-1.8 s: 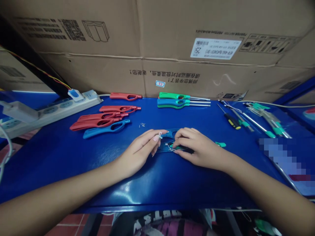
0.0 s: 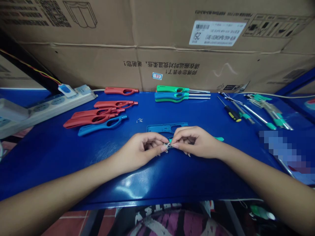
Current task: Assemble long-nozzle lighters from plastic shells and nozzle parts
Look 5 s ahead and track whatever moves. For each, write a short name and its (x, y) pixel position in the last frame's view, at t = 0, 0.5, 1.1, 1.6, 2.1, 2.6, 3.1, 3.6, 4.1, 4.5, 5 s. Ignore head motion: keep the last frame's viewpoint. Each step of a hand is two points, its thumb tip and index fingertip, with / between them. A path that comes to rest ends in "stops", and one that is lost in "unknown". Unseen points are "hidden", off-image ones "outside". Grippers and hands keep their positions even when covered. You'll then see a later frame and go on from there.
left hand: (169, 148)/(170, 145) (169, 149)/(170, 144) (169, 148)/(169, 143) (169, 148)/(170, 143) (169, 149)/(170, 141) (171, 149)/(170, 138) (171, 149)/(170, 137) (170, 148)/(169, 136) (171, 145)/(169, 133) stops

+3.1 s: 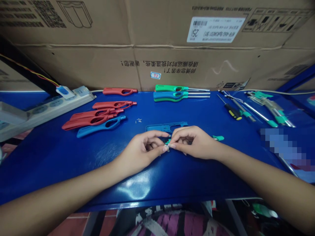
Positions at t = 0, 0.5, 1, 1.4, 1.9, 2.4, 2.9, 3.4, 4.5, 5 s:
clear lighter fuel tank: (164, 147) (164, 146) (164, 145) (164, 145) (164, 145) (155, 144) (152, 149) (157, 146) (157, 146) (154, 146)
left hand: (170, 149)/(169, 137) (169, 148)/(168, 136) (170, 146)/(168, 133) (170, 146)/(169, 134) (170, 146)/(169, 134) (165, 148)/(166, 139) (159, 153)/(160, 147) (156, 148)/(160, 148) (156, 149)/(159, 147) (151, 147)/(157, 147)
right hand: (169, 146)/(171, 149) (171, 144)/(172, 146) (169, 143)/(171, 146) (171, 143)/(172, 145) (170, 144)/(171, 147) (171, 141)/(171, 143) (173, 139)/(169, 139) (172, 140)/(169, 140) (172, 141)/(168, 142) (173, 144)/(167, 144)

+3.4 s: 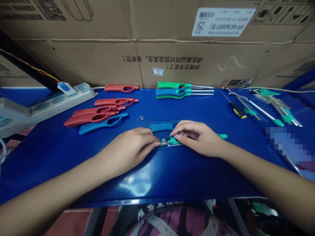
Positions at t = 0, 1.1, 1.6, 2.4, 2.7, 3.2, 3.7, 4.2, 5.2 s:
left hand: (159, 146)/(162, 146) (159, 147)/(161, 145) (154, 145)/(159, 145) (149, 149)/(157, 143) (148, 147)/(159, 145) (151, 146)/(157, 147) (162, 151)/(165, 144) (162, 149)/(171, 144) (158, 149)/(172, 145)
right hand: (175, 138)/(172, 138) (175, 139)/(171, 140) (176, 142)/(170, 142) (177, 141)/(170, 141) (176, 141)/(170, 141) (177, 153)/(162, 145) (180, 147)/(172, 141) (177, 143)/(177, 143) (183, 140)/(184, 142)

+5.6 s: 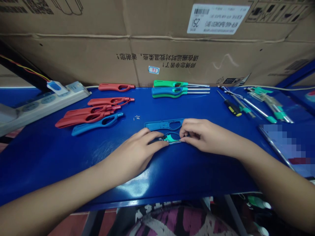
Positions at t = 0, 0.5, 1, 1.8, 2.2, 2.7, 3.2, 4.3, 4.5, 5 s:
blue lighter body with metal nozzle: (178, 140) (178, 140) (179, 140) (180, 139) (180, 139) (181, 139) (181, 140) (179, 136) (179, 136) (182, 130)
blue plastic shell cover: (166, 125) (166, 125) (166, 125) (166, 125) (168, 124) (168, 127) (165, 138) (165, 135) (165, 135) (167, 128)
green nozzle collar: hidden hidden hidden hidden hidden hidden hidden (222, 131) (222, 130) (229, 126)
left hand: (155, 148)/(170, 144) (155, 148)/(170, 144) (154, 148)/(170, 144) (155, 144)/(170, 142) (157, 146)/(169, 142) (153, 136)/(162, 125) (152, 147)/(157, 138) (157, 142)/(160, 134) (157, 142)/(160, 136) (158, 135)/(158, 132)
right hand: (183, 138)/(182, 141) (185, 139)/(183, 140) (185, 139)/(188, 137) (186, 138)/(191, 132) (184, 128)/(182, 128) (182, 124)/(178, 119) (174, 145)/(168, 132) (175, 138)/(169, 135) (175, 139)/(169, 136) (178, 132)/(176, 130)

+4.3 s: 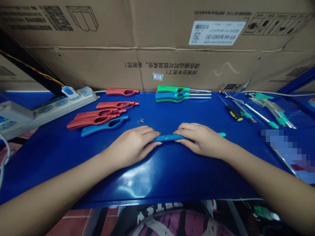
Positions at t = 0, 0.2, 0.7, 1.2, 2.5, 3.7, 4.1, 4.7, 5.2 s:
blue lighter body with metal nozzle: (181, 139) (181, 139) (184, 133) (183, 142) (183, 137) (166, 125) (173, 134) (173, 136) (172, 139)
blue plastic shell cover: (167, 138) (168, 138) (170, 131) (169, 140) (169, 137) (154, 128) (161, 136) (160, 137) (162, 141)
green nozzle collar: (222, 134) (222, 134) (228, 130) (226, 137) hidden (200, 117) (180, 133) (180, 134) (179, 137)
left hand: (160, 144)/(163, 137) (161, 144)/(163, 139) (162, 138)/(161, 134) (166, 150)/(167, 136) (161, 145)/(163, 138) (156, 133)/(156, 126) (161, 141)/(163, 133) (164, 141)/(161, 147) (162, 146)/(161, 143)
right hand: (177, 141)/(172, 138) (177, 142)/(172, 139) (180, 135)/(179, 133) (178, 139)/(177, 140) (180, 139)/(180, 136) (199, 119)/(196, 115) (183, 134)/(179, 131) (184, 134)/(178, 133) (180, 138)/(177, 137)

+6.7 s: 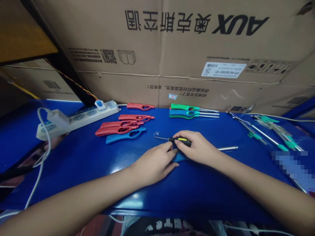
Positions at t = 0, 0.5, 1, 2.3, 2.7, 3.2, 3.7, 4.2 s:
blue lighter body with metal nozzle: (190, 155) (205, 154) (212, 152) (214, 151) (214, 151) (213, 151) stops
blue plastic shell cover: (179, 157) (188, 155) (195, 153) (197, 153) (197, 153) (192, 153) stops
green nozzle collar: (209, 151) (212, 152) hidden hidden (221, 149) hidden hidden hidden
black and yellow screwdriver: (176, 140) (198, 128) (205, 132) (209, 134) (211, 137) (206, 143) (207, 133) (202, 140)
tiny silver screw: (155, 136) (166, 127) (177, 147) (180, 149) (181, 151) (186, 159) (186, 156) (188, 161)
left hand: (178, 165)/(178, 155) (185, 166)/(187, 151) (184, 155)/(184, 143) (181, 153)/(182, 151) (181, 155)/(182, 154) (188, 165)/(186, 163) (185, 163)/(186, 158) (184, 164)/(186, 166)
right hand: (177, 141)/(172, 140) (196, 127)/(192, 125) (209, 122)/(205, 129) (211, 123)/(209, 130) (210, 127)/(207, 132) (199, 154)/(210, 119) (202, 139)/(218, 113) (197, 151)/(211, 121)

